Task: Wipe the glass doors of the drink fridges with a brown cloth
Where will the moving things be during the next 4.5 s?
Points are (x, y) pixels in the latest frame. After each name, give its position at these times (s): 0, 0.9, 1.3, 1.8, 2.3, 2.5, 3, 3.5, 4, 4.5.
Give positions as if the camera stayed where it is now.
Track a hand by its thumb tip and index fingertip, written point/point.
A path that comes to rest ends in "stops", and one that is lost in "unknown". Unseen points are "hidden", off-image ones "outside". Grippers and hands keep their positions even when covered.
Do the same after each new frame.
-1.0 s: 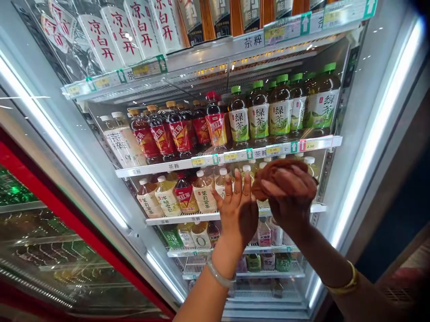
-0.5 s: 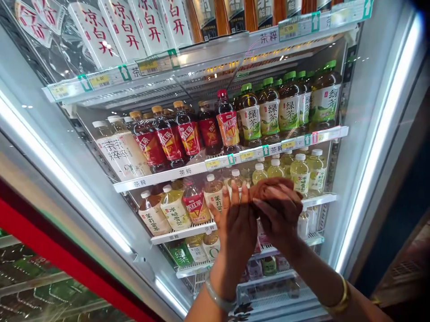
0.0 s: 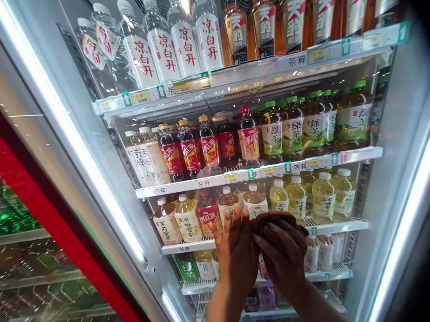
brown cloth: (277, 224) (242, 216) (227, 213) (139, 211) (38, 168) (26, 157) outside outside outside outside
left hand: (244, 235)/(245, 213) (226, 244)/(221, 217) (195, 246)/(192, 218) (115, 239)/(105, 213) (54, 191)/(33, 160) (42, 178)/(27, 145) outside outside outside outside

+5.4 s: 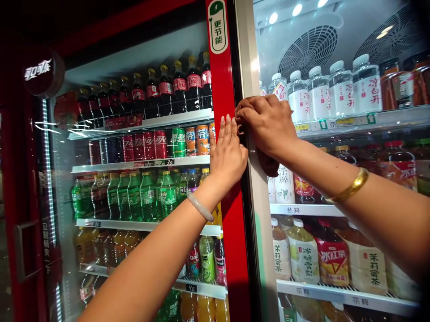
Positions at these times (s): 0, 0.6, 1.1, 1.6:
brown cloth: (259, 130) (262, 165) (273, 245) (284, 292)
left hand: (238, 148)/(235, 119) (241, 188)/(239, 158) (252, 257)/(247, 227) (264, 316)/(258, 279)
right hand: (245, 119)/(239, 116) (252, 174)/(241, 163) (267, 260)/(251, 255) (277, 312)/(263, 304)

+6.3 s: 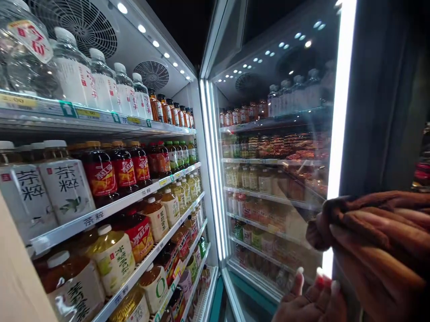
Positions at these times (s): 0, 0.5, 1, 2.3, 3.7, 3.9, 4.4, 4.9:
brown cloth: hidden (379, 160) (386, 136) (312, 92) (305, 40) (295, 61) (283, 67) (270, 79)
white-framed glass fridge door: (282, 192) (278, 188) (282, 185) (262, 161) stops
left hand: (337, 321)/(345, 290) (321, 240)/(315, 203) (353, 198)/(332, 150) (276, 87)/(274, 68) (271, 77)/(272, 55) (268, 81)/(268, 61) (265, 93)/(263, 67) (251, 100)/(253, 81)

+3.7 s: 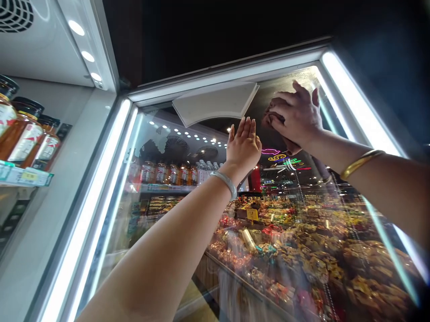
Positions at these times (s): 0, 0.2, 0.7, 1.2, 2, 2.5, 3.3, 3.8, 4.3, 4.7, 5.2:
brown cloth: (290, 121) (284, 133) (271, 133) (259, 139) (231, 169) (210, 174) (200, 163) (199, 184) (197, 213) (190, 238) (200, 250)
left hand: (255, 138)/(254, 121) (252, 141)/(249, 124) (251, 152)/(249, 124) (227, 155)/(231, 134) (208, 167)/(208, 148) (190, 172)/(193, 153) (164, 186)/(166, 167) (161, 203)/(158, 182) (165, 234)/(160, 210) (171, 252)/(167, 226) (177, 276)/(174, 247)
right hand: (271, 118)/(269, 109) (262, 130)/(263, 117) (256, 130)/(259, 120) (242, 138)/(249, 127) (212, 160)/(213, 155) (192, 169)/(190, 161) (179, 161)/(185, 156) (177, 180)/(181, 173) (180, 214)/(170, 207) (175, 249)/(168, 239) (183, 258)/(178, 246)

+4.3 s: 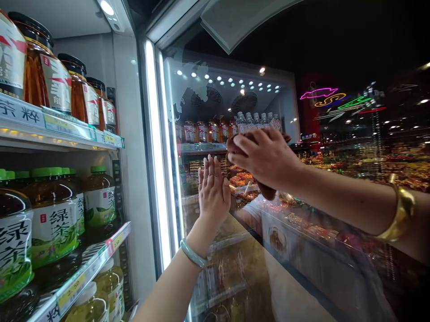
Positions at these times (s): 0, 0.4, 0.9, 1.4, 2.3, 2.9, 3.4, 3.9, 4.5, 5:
brown cloth: (259, 159) (255, 182) (269, 192) (293, 207) (391, 245) outside outside outside outside outside
left hand: (225, 180)/(217, 158) (235, 194)/(228, 172) (245, 212)/(240, 190) (258, 233)/(256, 208) (311, 281)/(299, 245) (315, 276)/(302, 246) (345, 288)/(335, 257) (382, 302)/(364, 264) outside/(407, 265) (415, 294)/(413, 257)
right hand: (240, 161)/(227, 155) (242, 192)/(233, 183) (253, 199)/(244, 189) (282, 219)/(271, 207) (361, 250)/(356, 238) (394, 276)/(400, 268) outside outside outside unknown

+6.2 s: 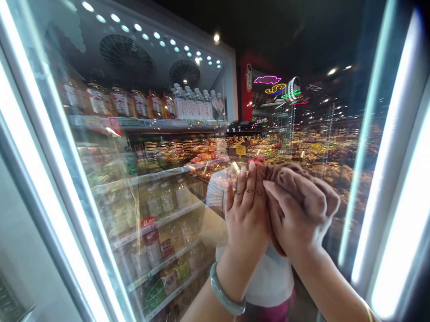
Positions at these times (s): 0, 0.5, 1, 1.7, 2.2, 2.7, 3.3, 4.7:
brown cloth: (289, 183) (261, 181) (241, 181) (226, 221) (211, 244) (208, 259) (218, 280) (243, 294)
left hand: (260, 200)/(260, 172) (233, 204)/(229, 179) (217, 201)/(214, 177) (190, 211)/(184, 190) (184, 240)/(181, 221) (180, 261)/(181, 243) (177, 280)/(178, 263) (198, 317)/(185, 296)
right hand: (273, 191)/(271, 185) (249, 186)/(246, 179) (227, 187)/(222, 180) (216, 230)/(208, 230) (202, 258)/(192, 258) (193, 273)/(182, 277) (203, 297)/(190, 305) (228, 313)/(218, 321)

